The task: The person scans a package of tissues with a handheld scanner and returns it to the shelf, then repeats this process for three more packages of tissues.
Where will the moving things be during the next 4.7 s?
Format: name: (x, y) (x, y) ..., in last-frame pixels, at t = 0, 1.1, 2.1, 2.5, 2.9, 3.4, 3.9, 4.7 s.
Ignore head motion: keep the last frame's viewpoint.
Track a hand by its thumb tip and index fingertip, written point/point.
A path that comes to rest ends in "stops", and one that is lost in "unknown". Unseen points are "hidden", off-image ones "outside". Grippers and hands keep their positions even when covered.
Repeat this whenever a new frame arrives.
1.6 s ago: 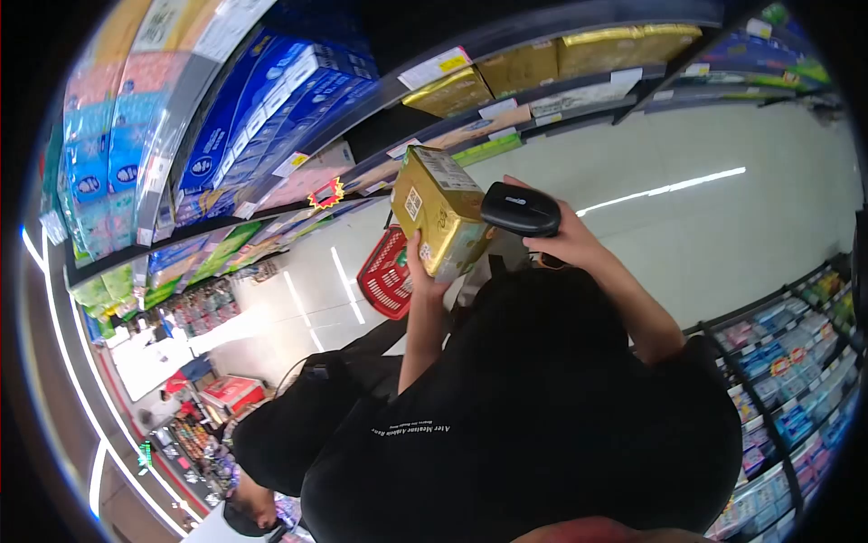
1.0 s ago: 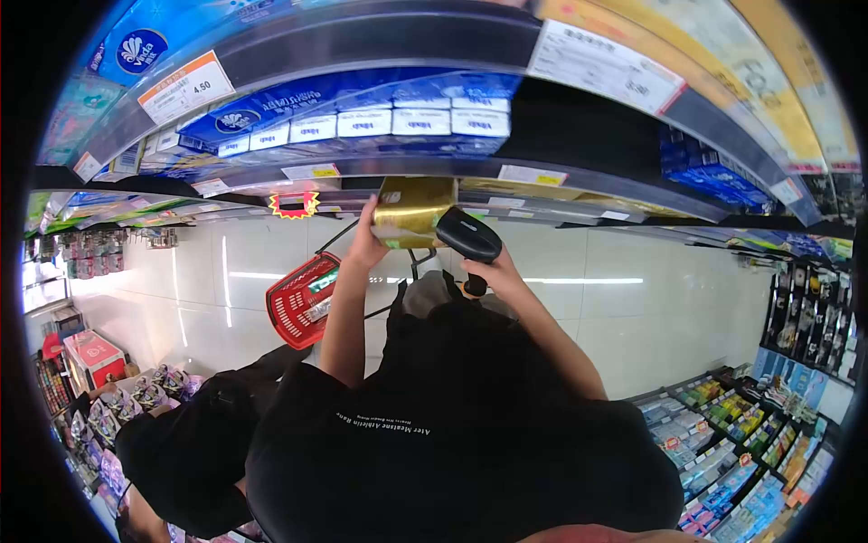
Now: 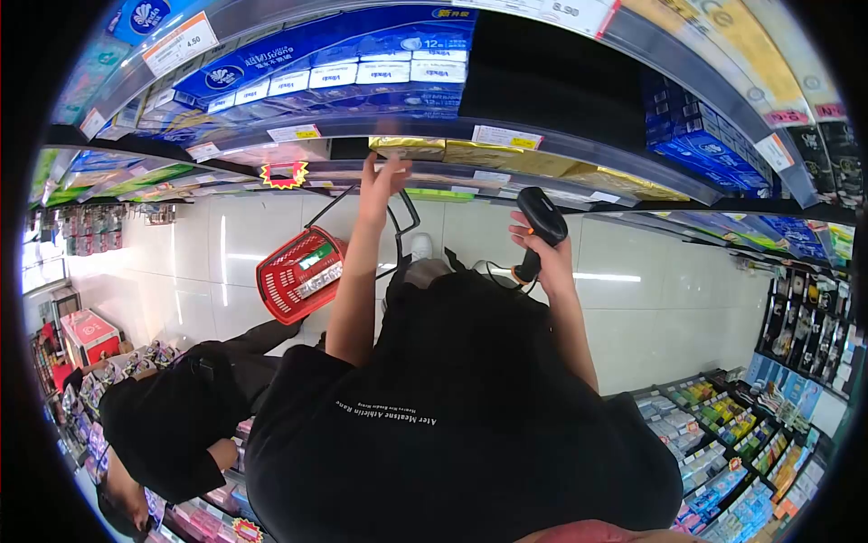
black and orange barcode scanner: (541, 221) (558, 290) (402, 268) (312, 269) (257, 231) (195, 236) (149, 258) (108, 249)
red wheeled shopping basket: (301, 274) (319, 271) (281, 259) (251, 251) (226, 248) (199, 254) (168, 260) (135, 253)
left hand: (393, 157)/(390, 156) (436, 248)/(426, 258) (335, 262)/(337, 269) (294, 238)/(299, 250) (254, 239)/(259, 250) (245, 259)/(247, 267) (204, 260)/(205, 266) (148, 249)/(152, 256)
right hand: (528, 237)/(529, 206) (550, 303)/(549, 285) (406, 293)/(405, 253) (323, 287)/(306, 251) (270, 246)/(252, 215) (205, 244)/(189, 224) (154, 264)/(145, 250) (111, 254)/(108, 243)

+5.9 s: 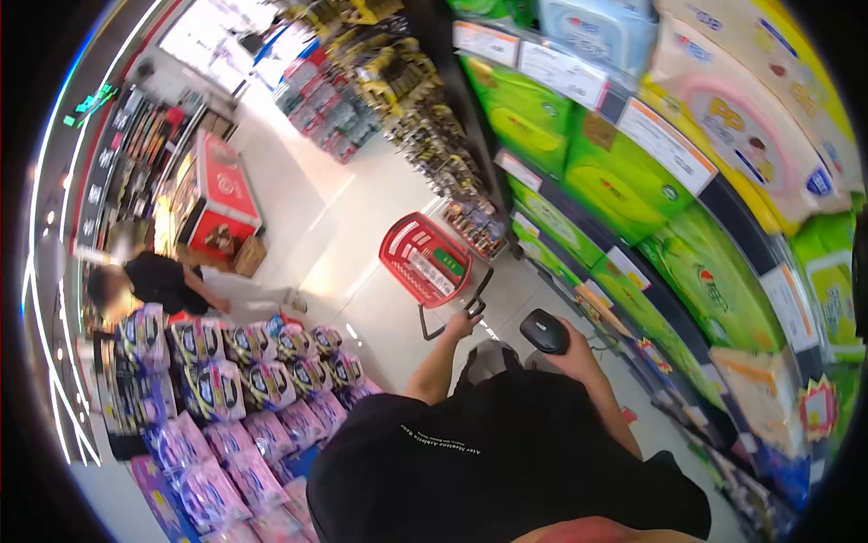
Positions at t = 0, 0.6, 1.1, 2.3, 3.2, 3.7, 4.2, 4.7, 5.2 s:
black and orange barcode scanner: (545, 333) (529, 280) (501, 278) (568, 235) (555, 245) (537, 260) (542, 273) (506, 249) (513, 261)
red wheeled shopping basket: (426, 259) (402, 250) stops
green three-pack of tissues: (522, 115) (522, 115) (522, 115) (500, 117) (492, 169) (464, 191) (447, 246) (424, 224) (429, 218)
left hand: (483, 316)/(471, 324) (458, 253)/(461, 247) (492, 123)/(487, 75) (485, 191)/(457, 142) (437, 188)/(456, 182) (406, 213)/(417, 200) (374, 281)/(408, 266) (378, 261)/(409, 239) (383, 255)/(421, 236)
right hand: (544, 356)/(550, 318) (523, 305)/(536, 267) (493, 305)/(515, 261) (551, 255)/(558, 180) (539, 260)/(547, 217) (518, 287)/(532, 244) (502, 293)/(506, 237) (489, 279)/(495, 255) (482, 281)/(495, 257)

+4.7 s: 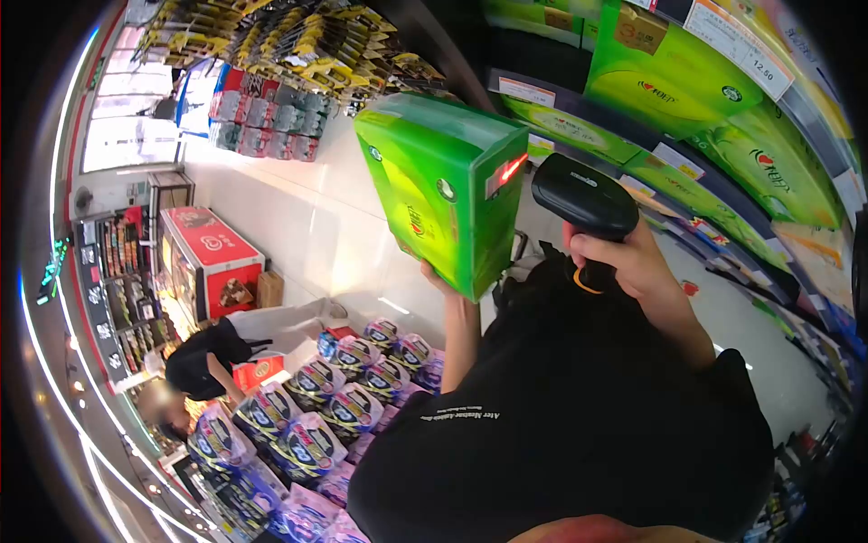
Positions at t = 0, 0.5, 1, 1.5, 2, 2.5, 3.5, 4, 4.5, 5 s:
black and orange barcode scanner: (585, 201) (592, 209) (611, 180) (594, 162) (614, 201) (633, 206) (685, 210) (743, 220) (724, 254) (717, 211)
green three-pack of tissues: (442, 190) (447, 181) (494, 144) (512, 113) (505, 59) (540, 22) (521, 29) stops
green three-pack of tissues: (660, 81) (660, 81) (660, 81) (660, 81) (660, 81) (660, 81) (668, 82) (661, 90) (669, 115) (632, 150)
left hand: (416, 257)/(436, 214) (419, 248)/(447, 205) (445, 208)/(458, 173) (466, 189)/(484, 164) (473, 91)/(481, 75) (549, 22)/(551, 34) (638, 28)/(662, 111) (573, 155)/(546, 108) (621, 144)/(594, 74) (576, 142)/(577, 136)
right hand: (581, 244)/(572, 211) (570, 247)/(568, 211) (597, 214)/(600, 143) (586, 192)/(598, 118) (607, 234)/(606, 179) (625, 239)/(628, 192) (665, 240)/(672, 192) (718, 234)/(736, 161) (694, 237)/(711, 194) (697, 229)/(701, 183)

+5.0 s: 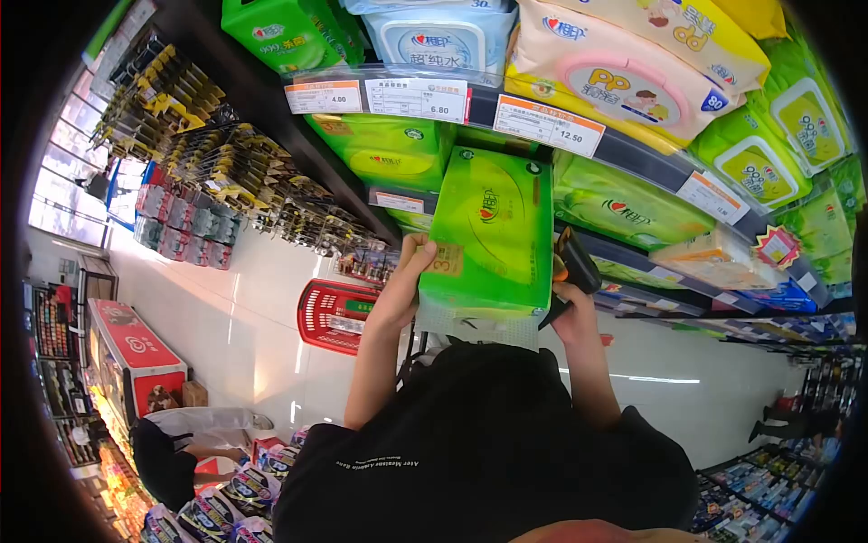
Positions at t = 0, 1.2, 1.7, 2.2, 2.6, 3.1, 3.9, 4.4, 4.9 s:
black and orange barcode scanner: (574, 267) (570, 265) (471, 372) (475, 385) (532, 345) (536, 321) (555, 366) (541, 373) (575, 361)
green three-pack of tissues: (488, 238) (434, 295) (399, 311) (422, 313) (498, 269) (507, 243) (491, 243) (511, 174) (502, 172)
left hand: (431, 244)/(435, 238) (405, 327)/(417, 291) (361, 345)/(375, 315) (370, 334)/(391, 316) (424, 322)/(401, 243) (457, 264)/(436, 208) (416, 309)/(437, 273) (486, 209)/(492, 167) (536, 186)/(517, 139)
right hand: (556, 289)/(556, 248) (561, 300)/(561, 245) (462, 414)/(466, 336) (458, 403)/(465, 356) (518, 348)/(526, 320) (524, 322)/(526, 303) (540, 381)/(543, 357) (525, 385)/(528, 364) (557, 375)/(557, 354)

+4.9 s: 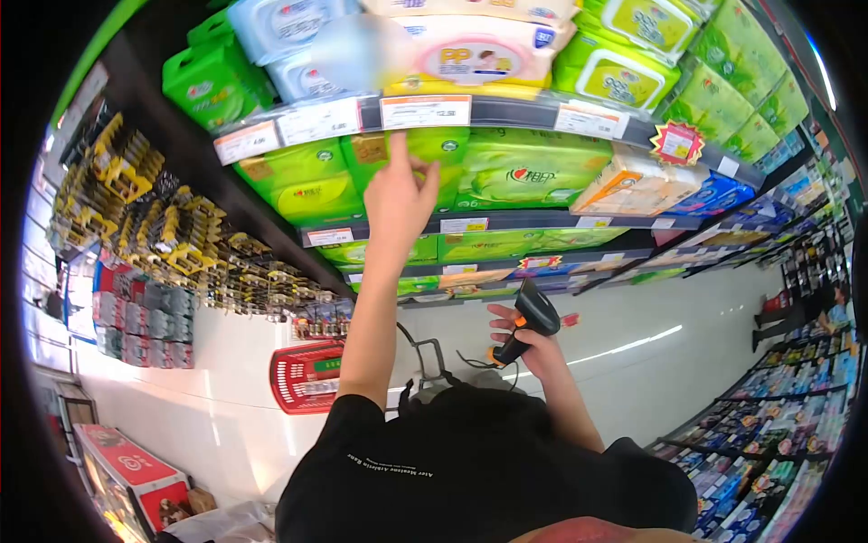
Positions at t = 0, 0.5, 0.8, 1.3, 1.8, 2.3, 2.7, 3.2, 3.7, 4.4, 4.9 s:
black and orange barcode scanner: (532, 316) (561, 285) (613, 263) (626, 243) (604, 262) (594, 296) (560, 318) (543, 364) (592, 339) (611, 268) (626, 248)
large green six-pack of tissues: (529, 171) (539, 168) (530, 173) (532, 209) (519, 252) (497, 306) (455, 350) (444, 361) (496, 322) (533, 233) (564, 215)
left hand: (434, 170)/(407, 137) (522, 187)/(508, 138) (531, 203)/(511, 162) (449, 275)/(463, 257) (492, 279)/(474, 269) (417, 320)/(434, 304) (388, 349)/(405, 327) (375, 370)/(398, 348) (437, 342)/(430, 312) (471, 242)/(444, 221) (474, 232)/(477, 219)
right hand: (520, 336)/(513, 317) (552, 308)/(542, 278) (603, 282)/(586, 244) (626, 253)/(609, 237) (594, 280)/(588, 257) (588, 325)/(581, 283) (557, 349)/(558, 287) (523, 401)/(536, 340) (575, 351)/(574, 324) (599, 277)/(599, 256) (623, 251)/(614, 240)

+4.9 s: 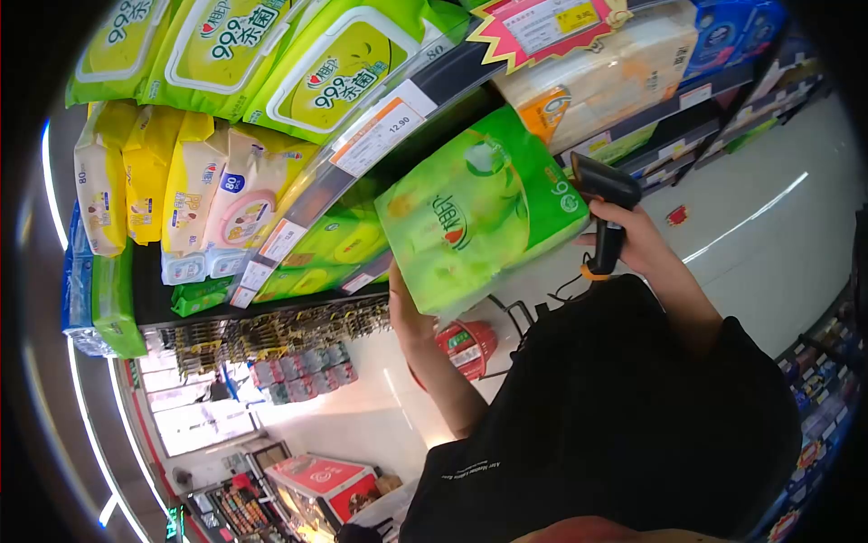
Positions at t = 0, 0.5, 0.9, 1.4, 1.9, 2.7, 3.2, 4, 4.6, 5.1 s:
black and orange barcode scanner: (606, 194) (600, 197) (625, 214) (616, 233) (620, 272) (626, 255) (716, 215) (732, 179) (712, 210) hidden
large green six-pack of tissues: (477, 210) (461, 179) (444, 149) (460, 140) (465, 142) (423, 169) stops
orange and cream tissue pack: (597, 84) (597, 84) (597, 84) (597, 84) (597, 84) (599, 83) (606, 78) (655, 146) (662, 164) (668, 213)
left hand: (396, 279)/(414, 247) (417, 243)/(406, 237) (441, 205)/(382, 214) (454, 149)/(400, 119) (457, 161)/(403, 142) (552, 119)/(519, 71) (563, 124)/(531, 70) (529, 180)/(524, 161) (600, 193)/(568, 165) (634, 305)/(622, 254)
right hand: (596, 206)/(588, 188) (577, 228)/(566, 162) (616, 246)/(617, 188) (615, 261)/(610, 214) (622, 300)/(613, 259) (630, 281)/(622, 240) (687, 237)/(685, 167) (718, 174)/(722, 145) (700, 201)/(693, 179) (756, 260)/(739, 225)

